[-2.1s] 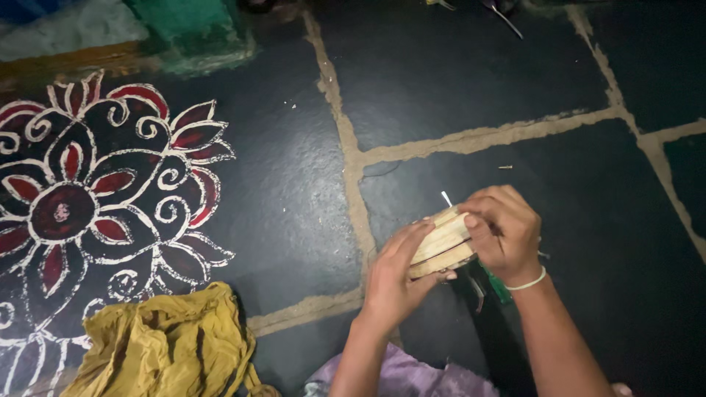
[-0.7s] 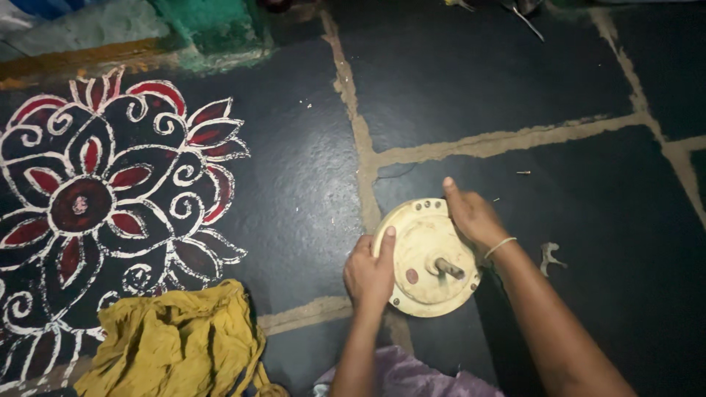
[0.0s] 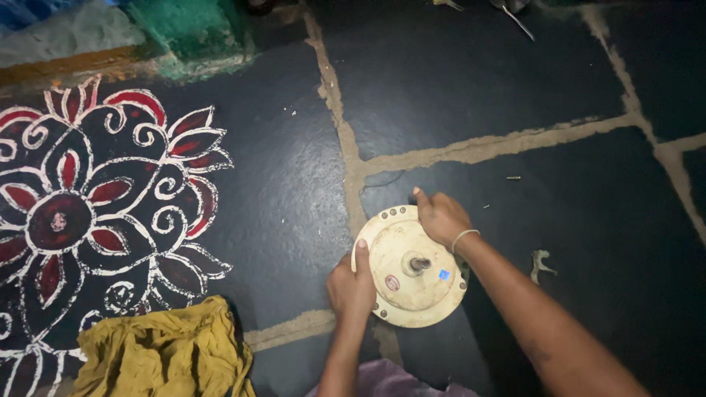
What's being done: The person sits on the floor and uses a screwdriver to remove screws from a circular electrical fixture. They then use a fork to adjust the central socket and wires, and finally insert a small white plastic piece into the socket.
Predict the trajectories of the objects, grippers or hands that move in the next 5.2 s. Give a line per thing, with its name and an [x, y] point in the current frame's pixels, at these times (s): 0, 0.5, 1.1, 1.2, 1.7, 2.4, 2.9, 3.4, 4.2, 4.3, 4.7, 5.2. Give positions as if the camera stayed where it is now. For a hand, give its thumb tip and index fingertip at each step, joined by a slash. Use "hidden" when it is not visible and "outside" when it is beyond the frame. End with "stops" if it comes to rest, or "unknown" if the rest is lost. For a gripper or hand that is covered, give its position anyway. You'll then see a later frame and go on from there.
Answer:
small metal screw: [513, 178] [513, 178] [513, 178] [513, 178] [497, 201] [472, 241] [468, 238] [468, 238] [468, 239] [467, 239] hidden hidden
left hand: [361, 242]/[362, 253] [363, 245]/[352, 235] [366, 247]/[359, 239] [367, 244]/[359, 242] [362, 238]/[361, 245] stops
right hand: [417, 191]/[426, 220] [506, 220]/[501, 221] [508, 209]/[508, 198] [497, 207]/[499, 192] [516, 209]/[509, 194] [475, 248]/[473, 236] [474, 243]/[474, 234] [490, 239]/[489, 229] [471, 244]/[473, 240] [466, 243]/[471, 240] [465, 239]/[475, 241] [466, 242]/[472, 235]

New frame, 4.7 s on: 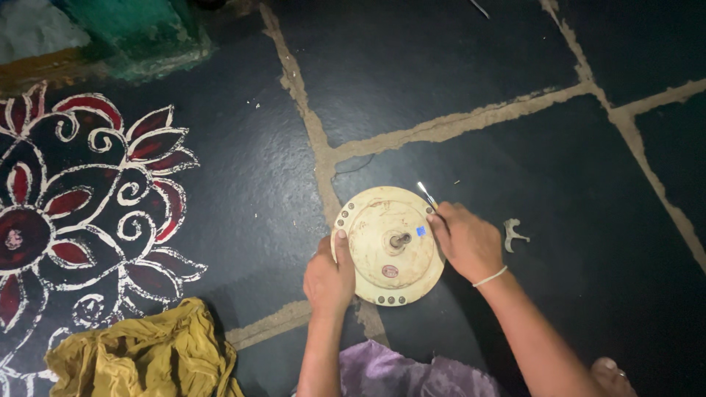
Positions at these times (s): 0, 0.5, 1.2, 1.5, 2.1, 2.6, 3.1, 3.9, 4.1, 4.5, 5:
green-handled screwdriver: [434, 204] [434, 204] [460, 241] [525, 189] [557, 202] [520, 204] [515, 208] [503, 210] [501, 209] [490, 206] [495, 206]
right hand: [432, 217]/[442, 218] [431, 219]/[438, 212] [466, 266]/[471, 230] [568, 211]/[536, 192] [552, 213]/[563, 201] [522, 204]/[543, 188] [517, 210]/[533, 191] [506, 215]/[516, 194] [502, 214]/[514, 193] [479, 211]/[509, 187] [504, 208]/[520, 185]

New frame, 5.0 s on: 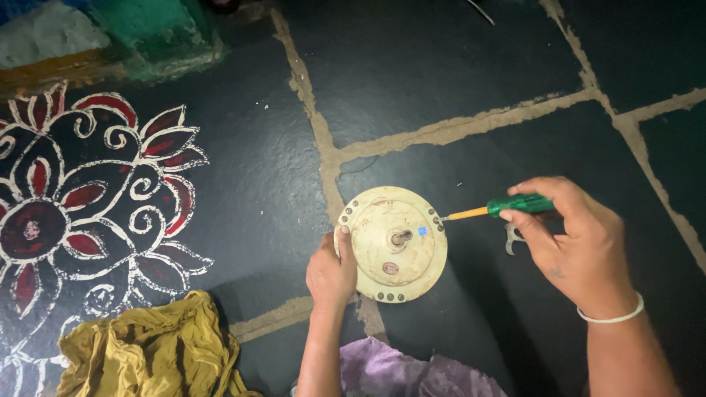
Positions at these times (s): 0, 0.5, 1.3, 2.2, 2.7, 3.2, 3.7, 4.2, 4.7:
right hand: [508, 210]/[524, 188] [495, 232]/[505, 211] [519, 212]/[524, 190] [538, 201]/[546, 181] [537, 204]/[556, 189] [532, 203]/[558, 187] [526, 216]/[539, 180] [518, 212]/[545, 191] [531, 209]/[543, 167]

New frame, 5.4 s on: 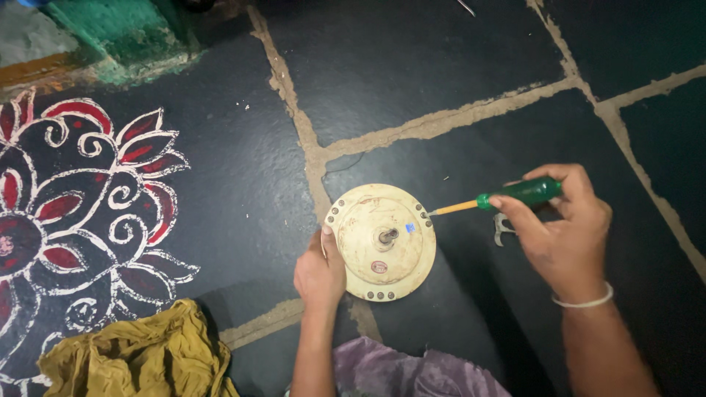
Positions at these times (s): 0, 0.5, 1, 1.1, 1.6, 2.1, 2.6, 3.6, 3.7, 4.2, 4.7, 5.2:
green-handled screwdriver: [494, 201] [492, 198] [489, 191] [492, 191] [486, 200] [482, 188] [489, 194] stops
right hand: [501, 190]/[526, 177] [512, 199]/[520, 174] [511, 183]/[526, 163] [507, 176]/[533, 165] [505, 211]/[503, 183] [498, 174]/[519, 157] [506, 190]/[518, 167] [513, 196]/[517, 172] [512, 197]/[514, 175] [508, 196]/[509, 171] stops

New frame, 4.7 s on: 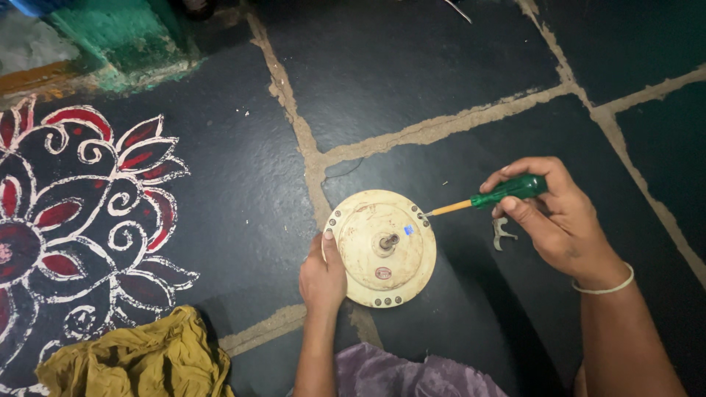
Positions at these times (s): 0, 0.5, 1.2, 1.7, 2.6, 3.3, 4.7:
green-handled screwdriver: [485, 198] [488, 198] [485, 189] [486, 183] [482, 185] [481, 188] [480, 220]
left hand: [327, 235]/[324, 233] [327, 236]/[324, 234] [327, 236]/[325, 235] [328, 236]/[324, 233] [327, 236]/[324, 235] [327, 235]/[324, 234] [328, 230]/[316, 220]
right hand: [506, 202]/[506, 178] [507, 203]/[505, 180] [505, 187]/[503, 165] [508, 178]/[506, 153] [503, 184]/[498, 161] [501, 187]/[495, 164] [495, 234]/[501, 220]

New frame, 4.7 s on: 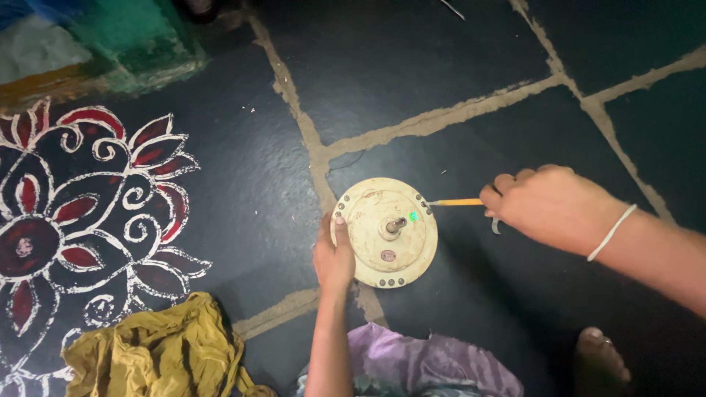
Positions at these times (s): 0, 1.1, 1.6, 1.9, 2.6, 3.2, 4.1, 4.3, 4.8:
green-handled screwdriver: [485, 202] [492, 204] [503, 215] [502, 212] [499, 213] [494, 217] [498, 198] stops
left hand: [339, 218]/[327, 210] [350, 218]/[339, 205] stops
right hand: [500, 214]/[505, 200] [491, 216]/[506, 210] [520, 230]/[521, 211] [520, 227]/[520, 209] [518, 226]/[519, 210] [511, 228]/[515, 211] [514, 210]/[523, 195] [510, 208]/[518, 191] [508, 209]/[516, 193]

